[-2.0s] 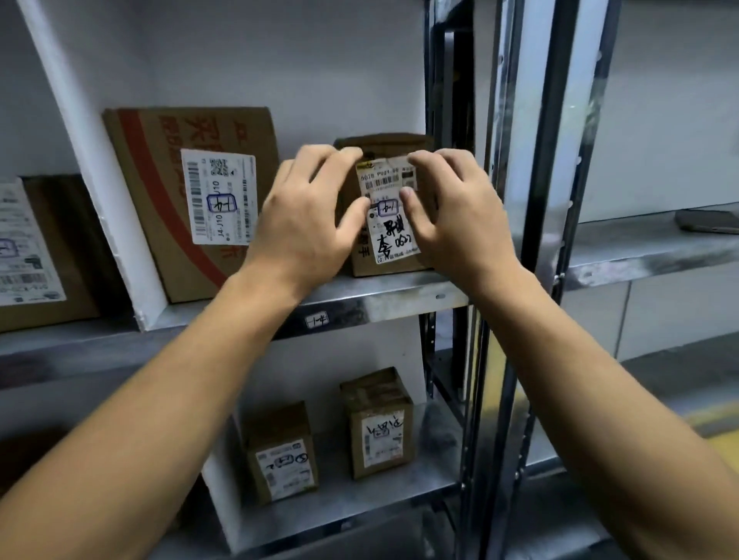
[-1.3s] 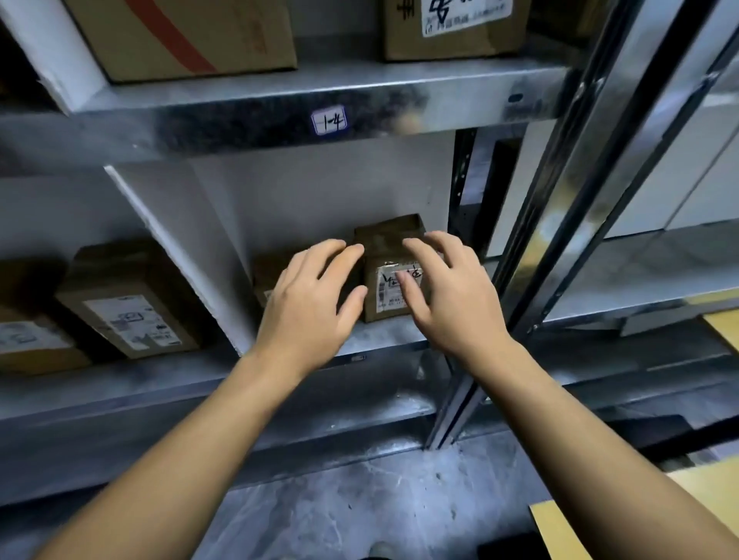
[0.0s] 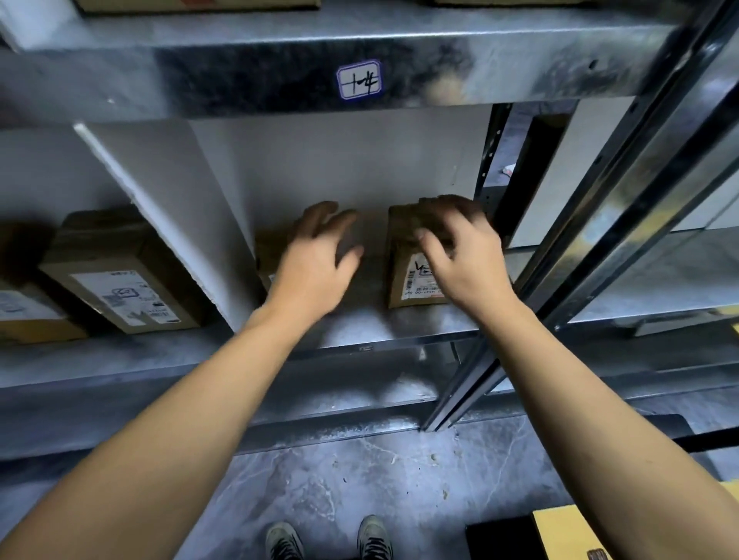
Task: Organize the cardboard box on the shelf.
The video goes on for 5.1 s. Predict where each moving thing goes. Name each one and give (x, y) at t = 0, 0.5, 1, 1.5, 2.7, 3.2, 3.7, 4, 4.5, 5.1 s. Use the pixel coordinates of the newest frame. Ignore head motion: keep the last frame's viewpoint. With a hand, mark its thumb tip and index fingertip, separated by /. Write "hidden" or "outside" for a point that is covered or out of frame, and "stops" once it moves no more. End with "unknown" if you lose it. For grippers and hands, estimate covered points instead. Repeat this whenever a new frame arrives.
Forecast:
small cardboard box with scribbled label: (275, 256) (296, 273) (298, 273) (297, 283) stops
brown cardboard box with torn label: (125, 272) (125, 272) (125, 272) (125, 272) (136, 271) (161, 268) (166, 269) (160, 270) (173, 268) (173, 268)
left hand: (355, 248)/(349, 214) (286, 271)/(279, 235) (288, 278)/(279, 246) (248, 343)/(250, 300) (83, 281)/(79, 240) (107, 276)/(103, 243) (111, 279)/(106, 241) (84, 276)/(81, 229) outside outside
right hand: (423, 233)/(426, 207) (313, 266)/(311, 238) (312, 265)/(313, 242) (306, 299)/(317, 272) (120, 268)/(127, 237) (147, 263)/(152, 236) (152, 264)/(156, 238) (132, 255)/(147, 227) outside outside

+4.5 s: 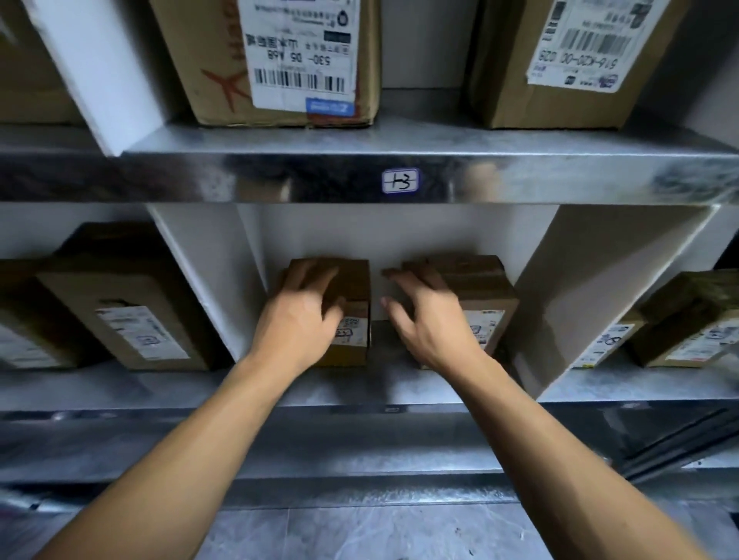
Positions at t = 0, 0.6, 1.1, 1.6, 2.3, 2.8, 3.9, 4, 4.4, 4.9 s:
yellow-brown cardboard box: (335, 309) (334, 312) (331, 312) (330, 316) (327, 323) stops
tall cardboard box with black-printed tape: (136, 300) (136, 300) (136, 300) (136, 300) (136, 300) (136, 300) (149, 299) (154, 302) (169, 300) (161, 301)
left hand: (339, 300)/(333, 265) (312, 312)/(304, 279) (311, 310)/(302, 279) (308, 313)/(301, 278) (149, 428)/(141, 379) (30, 343)/(24, 295) (70, 291)/(70, 259) (71, 295)/(74, 262) (87, 302)/(87, 261) (56, 300)/(61, 257)
right hand: (385, 300)/(384, 273) (353, 305)/(354, 282) (353, 303)/(355, 282) (353, 313)/(364, 285) (227, 432)/(240, 398) (89, 347)/(114, 302) (140, 283)/(165, 262) (142, 284)/(166, 263) (153, 286)/(180, 267) (110, 280)/(143, 257)

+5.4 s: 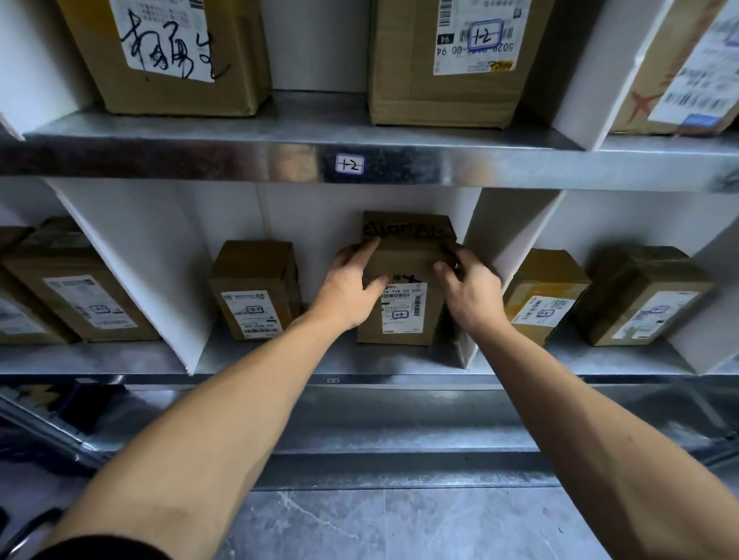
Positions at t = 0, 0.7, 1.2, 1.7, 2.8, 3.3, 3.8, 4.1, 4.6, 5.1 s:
cardboard box with 705 sticker: (78, 283) (78, 283) (78, 283) (78, 283) (78, 283) (78, 283) (82, 277) (91, 278) (111, 284) (81, 285)
cardboard box with blue-striped label: (21, 294) (21, 294) (21, 294) (21, 294) (21, 294) (21, 294) (21, 294) (21, 294) (21, 294) outside
left hand: (386, 275)/(375, 235) (278, 270)/(270, 245) (224, 276)/(218, 249) (232, 283)/(227, 255) (100, 392)/(104, 352) outside (19, 268)/(32, 236) (25, 266)/(42, 240) (41, 272)/(56, 245) outside
right hand: (440, 264)/(448, 248) (342, 267)/(343, 239) (267, 266)/(280, 248) (265, 275)/(281, 262) (160, 389)/(179, 359) (37, 288)/(56, 258) (82, 263)/(111, 243) (91, 262)/(115, 242) (109, 265)/(135, 250) (16, 252)/(45, 238)

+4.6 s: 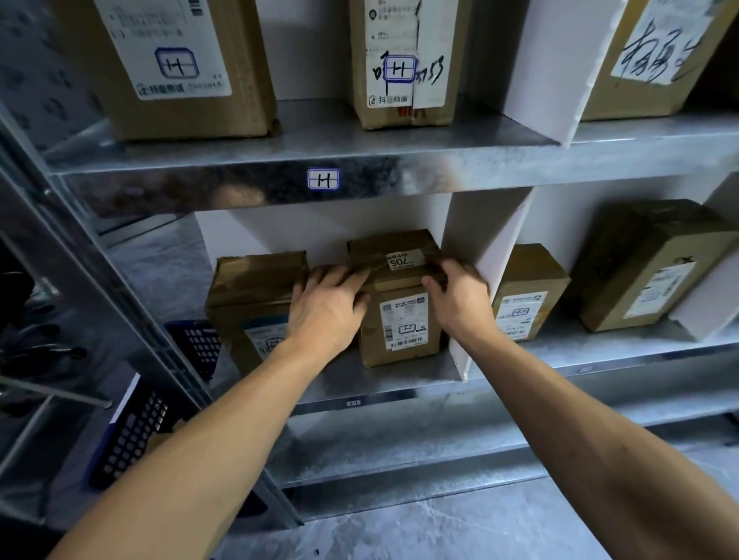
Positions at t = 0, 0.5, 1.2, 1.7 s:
cardboard box with blue-striped label: (259, 312) (266, 314) (276, 315) (274, 318)
left hand: (366, 293)/(365, 264) (307, 285)/(302, 258) (255, 294)/(248, 276) (257, 303)/(253, 288)
right hand: (426, 278)/(433, 261) (372, 272)/(381, 256) (300, 299)/(303, 278) (299, 308)/(299, 283)

